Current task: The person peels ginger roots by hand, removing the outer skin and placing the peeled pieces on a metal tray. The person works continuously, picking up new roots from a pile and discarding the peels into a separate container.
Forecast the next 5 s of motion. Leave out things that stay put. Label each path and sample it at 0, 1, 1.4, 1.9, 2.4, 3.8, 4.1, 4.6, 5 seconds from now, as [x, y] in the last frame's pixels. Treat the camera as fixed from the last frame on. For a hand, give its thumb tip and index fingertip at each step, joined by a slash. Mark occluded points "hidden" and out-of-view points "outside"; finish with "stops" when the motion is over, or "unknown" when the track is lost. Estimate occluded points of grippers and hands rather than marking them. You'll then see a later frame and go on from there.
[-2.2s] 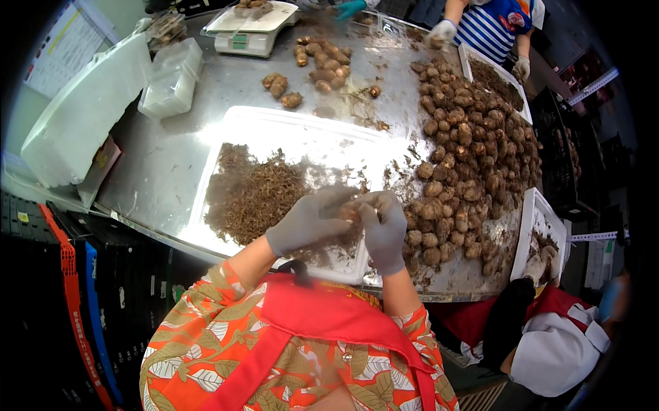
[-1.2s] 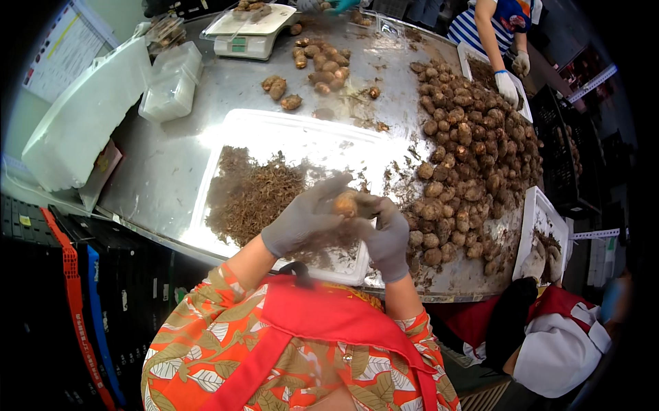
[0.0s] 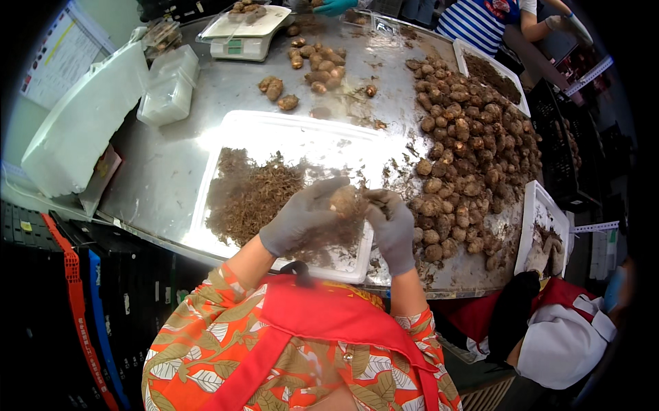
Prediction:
small brown root: [345, 200] [340, 195] [344, 203] [341, 220] [331, 112] [229, 78] stops
large oblong brown root: hidden hidden hidden hidden hidden [374, 213] [377, 226] [346, 199] [349, 197]
left hand: [340, 216]/[348, 184] [327, 193]/[345, 179] [329, 197]/[348, 193] [335, 220]/[333, 206] [305, 108]/[321, 111] [371, 226]/[375, 204] [375, 235]/[373, 213] [341, 188]/[357, 176] [349, 184]/[361, 175]
right hand: [367, 200]/[366, 203] [380, 200]/[380, 206] [360, 194]/[365, 185] [332, 233]/[342, 204] [361, 216]/[376, 195] [399, 216]/[389, 211] [394, 206]/[391, 209] [364, 216]/[370, 193] [363, 206]/[363, 192]

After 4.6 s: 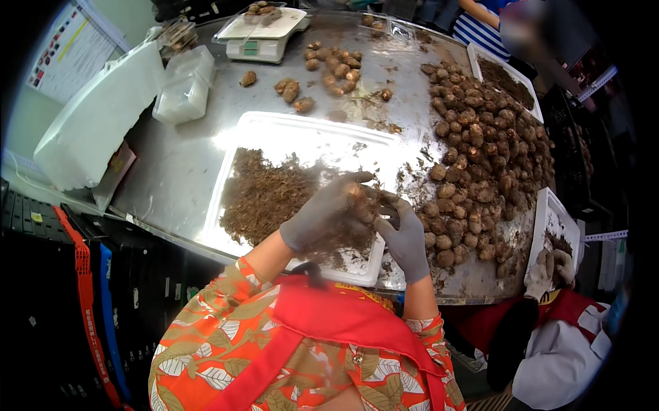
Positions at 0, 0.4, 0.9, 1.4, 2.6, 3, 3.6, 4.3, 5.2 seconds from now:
left hand: [356, 190]/[371, 179] [364, 187]/[376, 178] [368, 202]/[376, 183] [360, 205]/[369, 178] [353, 192]/[364, 168] [369, 207]/[371, 177] [366, 220]/[370, 186] [353, 197]/[369, 183] [348, 190]/[369, 195]
right hand: [377, 218]/[384, 196] [377, 209]/[377, 194] [387, 201]/[383, 193] [388, 200]/[388, 194] [378, 202]/[380, 201] [369, 207]/[373, 189] [373, 203]/[372, 199] [400, 195]/[402, 203] [366, 224]/[372, 188]

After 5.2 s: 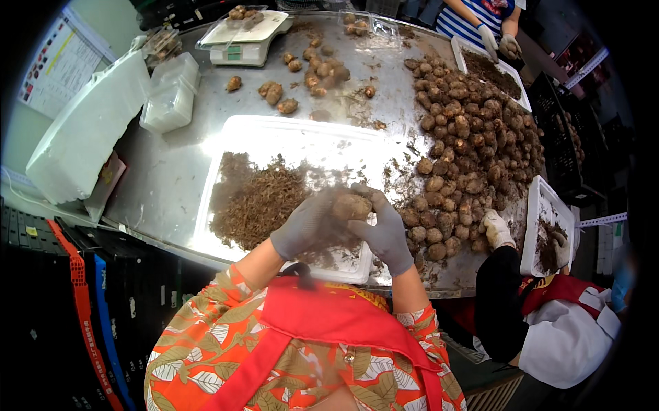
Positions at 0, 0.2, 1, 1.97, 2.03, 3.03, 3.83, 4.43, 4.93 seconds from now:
large oblong brown root: [351, 207] [360, 205] [372, 225] [436, 228] [443, 231] [452, 234] [589, 169] hidden hidden
left hand: [332, 189]/[354, 192] [343, 201]/[351, 184] [331, 237]/[332, 231] [298, 243]/[297, 221] [298, 241]/[297, 219] [299, 237]/[298, 216] [300, 237]/[298, 218] [297, 236]/[301, 219] [295, 225]/[293, 221]
right hand: [352, 222]/[357, 186] [356, 220]/[362, 188] [366, 235]/[379, 210] [425, 236]/[444, 220] [432, 237]/[451, 222] [443, 241]/[441, 233] [579, 194]/[574, 183] [432, 238]/[428, 238] [441, 209]/[448, 207]

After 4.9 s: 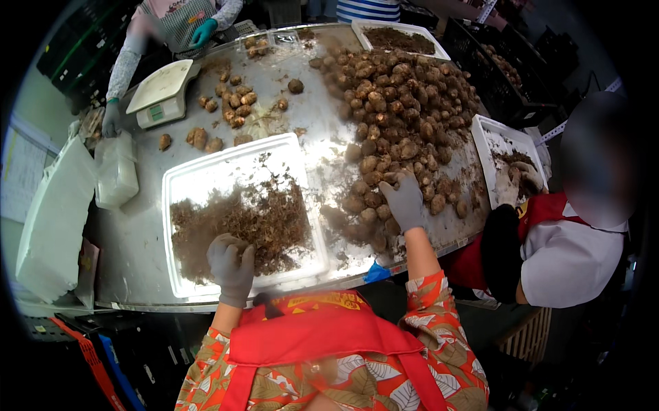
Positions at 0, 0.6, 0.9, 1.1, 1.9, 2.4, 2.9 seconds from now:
round brown root: hidden [366, 166] [332, 196] [311, 212] [308, 212] [301, 220] [297, 226]
left hand: [249, 249]/[245, 246] [277, 234]/[279, 226] [303, 222]/[300, 221] [298, 214]/[296, 205] [284, 217]/[278, 217] [290, 223]/[289, 214] [284, 224]/[277, 220]
right hand: [383, 184]/[391, 180] [361, 173]/[373, 158] [329, 207]/[333, 185] [310, 223]/[308, 200] [309, 226]/[304, 197] [305, 225]/[296, 205] [298, 240]/[291, 211]

